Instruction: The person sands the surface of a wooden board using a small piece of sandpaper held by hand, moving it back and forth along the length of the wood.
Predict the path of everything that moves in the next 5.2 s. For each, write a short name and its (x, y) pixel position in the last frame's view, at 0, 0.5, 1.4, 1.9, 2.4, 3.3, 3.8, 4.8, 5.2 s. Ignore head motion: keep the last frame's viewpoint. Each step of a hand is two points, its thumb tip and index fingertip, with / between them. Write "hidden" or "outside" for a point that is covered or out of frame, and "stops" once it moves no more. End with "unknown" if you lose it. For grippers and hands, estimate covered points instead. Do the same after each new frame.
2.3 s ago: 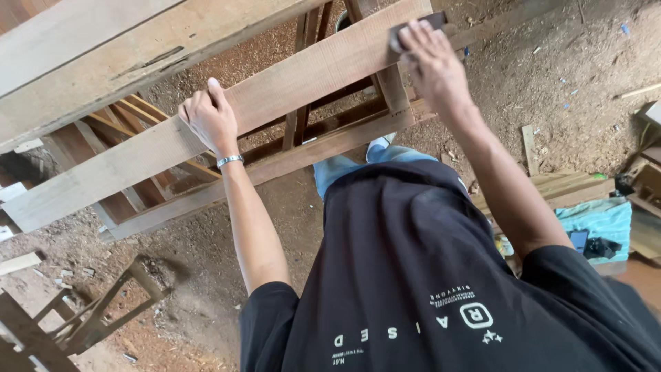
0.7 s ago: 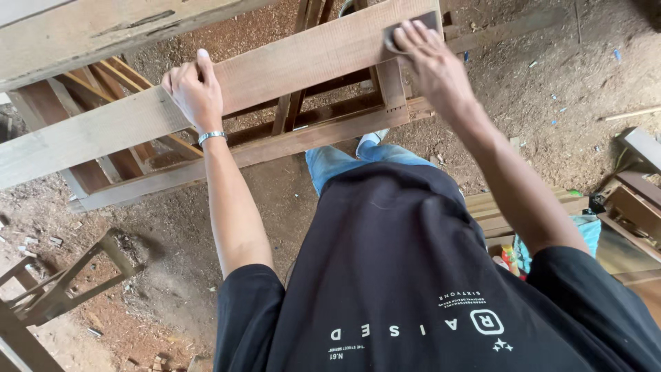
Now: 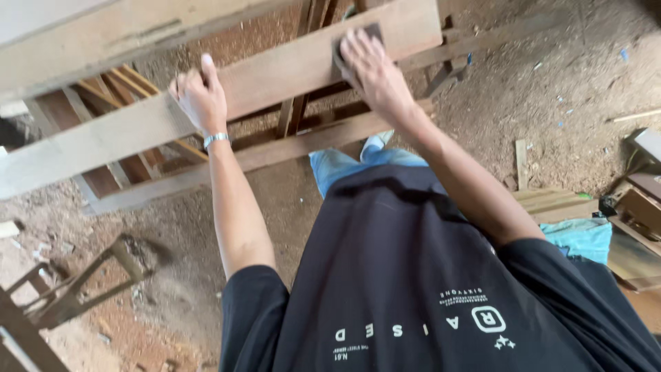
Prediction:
small dark piece of sandpaper: (357, 45) (345, 57) (323, 53) (312, 62) (326, 56) (320, 62) (339, 54) (314, 52) (268, 47)
left hand: (206, 52)/(211, 80) (202, 52)/(210, 78) (195, 55)/(208, 73) (200, 61)/(214, 82) (197, 60)/(211, 82) (196, 63)/(207, 79) (191, 61)/(203, 80) (180, 53)/(192, 69) (183, 48)/(193, 62)
right hand: (352, 60)/(355, 31) (342, 89)/(336, 56) (318, 79)/(309, 51) (309, 90)/(299, 63) (316, 88)/(309, 55) (313, 88)/(305, 61) (326, 80)/(324, 52) (306, 74)/(302, 42) (256, 70)/(255, 36)

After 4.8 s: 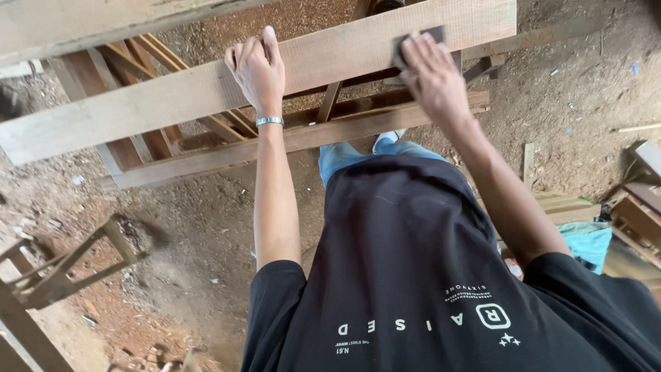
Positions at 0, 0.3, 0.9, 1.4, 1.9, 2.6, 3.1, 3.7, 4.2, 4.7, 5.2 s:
small dark piece of sandpaper: (419, 46) (371, 35) (373, 27) (346, 14) (343, 10) (340, 5) outside outside outside outside hidden
left hand: (271, 29)/(272, 47) (282, 24)/(280, 40) (292, 34)/(278, 25) (295, 71)/(256, 12) (287, 77)/(246, 11) (280, 76)/(241, 12) (277, 77)/(239, 14) (282, 80)/(243, 17) (286, 77)/(246, 14) (297, 74)/(259, 12) (302, 74)/(264, 12)
right hand: (404, 68)/(407, 35) (352, 57)/(360, 22) (350, 47)/(365, 17) (339, 17)/outside (337, 7)/(344, 9) (328, 26)/(329, 9) (330, 0)/outside (338, 5)/outside unknown

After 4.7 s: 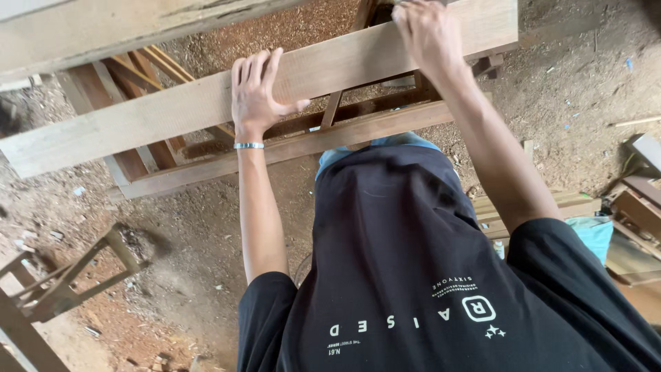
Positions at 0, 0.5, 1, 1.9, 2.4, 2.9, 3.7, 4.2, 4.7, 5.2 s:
small dark piece of sandpaper: (418, 4) hidden hidden (508, 35) (498, 50) (481, 51) (378, 75) (372, 91) (380, 92) (373, 88)
left hand: (311, 103)/(275, 50) (316, 103)/(279, 49) (323, 103)/(278, 53) (321, 95)/(275, 45) (311, 93)/(269, 39) (307, 96)/(261, 47) (348, 102)/(351, 60) (333, 101)/(345, 67) (337, 109)/(344, 63) (342, 111)/(346, 61)
right hand: (404, 10)/(409, 7) outside/(454, 0) (489, 1)/(489, 0) (523, 27)/(503, 25) (513, 44)/(486, 39) (493, 41)/(483, 40) (383, 80)/(369, 81) (370, 95)/(369, 77) (380, 93)/(373, 79) (376, 89)/(371, 78)

